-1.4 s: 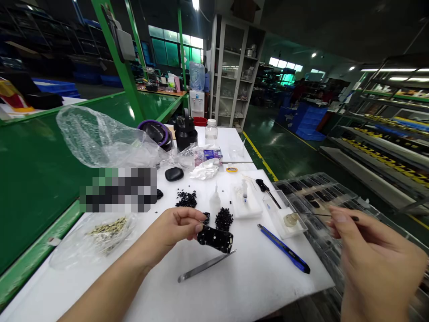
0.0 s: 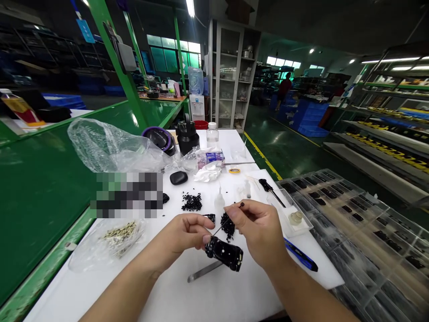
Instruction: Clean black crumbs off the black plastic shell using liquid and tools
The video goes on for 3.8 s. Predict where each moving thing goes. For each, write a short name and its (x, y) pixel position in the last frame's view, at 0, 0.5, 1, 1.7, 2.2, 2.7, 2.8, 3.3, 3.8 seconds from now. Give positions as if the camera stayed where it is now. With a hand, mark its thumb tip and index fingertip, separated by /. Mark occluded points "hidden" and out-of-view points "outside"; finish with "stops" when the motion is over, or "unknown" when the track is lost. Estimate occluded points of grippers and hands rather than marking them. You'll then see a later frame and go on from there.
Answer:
black plastic shell: (224, 253) (224, 252) (223, 245) (213, 222) stops
thin metal pick tool: (225, 223) (223, 224) (333, 208) (298, 212) stops
left hand: (214, 238)/(213, 228) (214, 238)/(214, 229) (212, 229)/(211, 224) (201, 214)/(200, 210) (202, 213)/(201, 209) (201, 215)/(200, 209) (201, 216)/(200, 210) (202, 216)/(199, 212) (196, 207)/(199, 208)
right hand: (229, 208)/(225, 218) (223, 214)/(219, 226) (337, 206)/(335, 205) (219, 240)/(218, 202) (217, 232)/(217, 213) stops

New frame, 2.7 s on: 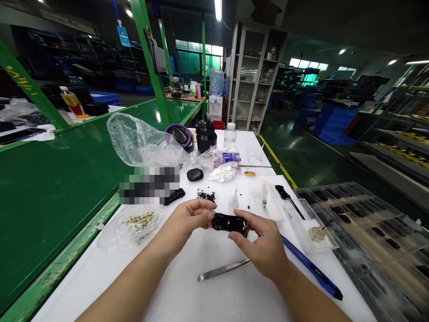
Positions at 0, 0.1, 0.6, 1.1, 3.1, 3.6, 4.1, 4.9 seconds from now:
black plastic shell: (229, 223) (229, 223) (229, 223) (229, 220) (168, 196) (174, 195) (179, 194) (179, 194)
black plastic shell: (217, 218) (217, 218) (217, 218) (217, 218) (217, 218) hidden hidden (224, 209)
left hand: (216, 214)/(215, 208) (216, 215)/(215, 209) (217, 215)/(213, 210) (212, 205)/(214, 206) (157, 207)/(155, 200) unknown
right hand: (232, 233)/(232, 214) (231, 233)/(232, 213) (232, 234)/(232, 213) (232, 232)/(232, 212) (219, 240)/(221, 229) unknown

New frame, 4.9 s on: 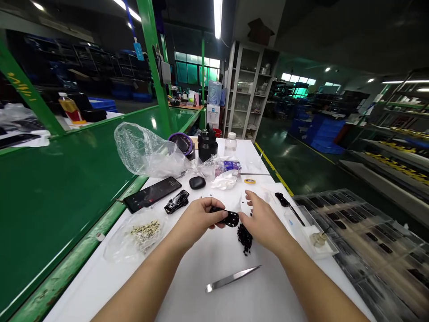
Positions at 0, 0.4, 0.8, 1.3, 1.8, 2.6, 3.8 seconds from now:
black plastic shell: (225, 217) (221, 222) (226, 233) stops
small white squeeze bottle: (244, 205) (254, 200) (288, 202) (282, 226) (279, 224) (287, 227) (282, 224)
left hand: (229, 213)/(224, 210) (231, 219)/(228, 213) (236, 226)/(233, 227) (239, 230)/(238, 231) stops
right hand: (242, 212)/(245, 192) (249, 203)/(245, 194) (279, 204)/(272, 198) (269, 224)/(262, 214) (266, 220)/(260, 212) (272, 222)/(264, 215) (267, 221)/(262, 218)

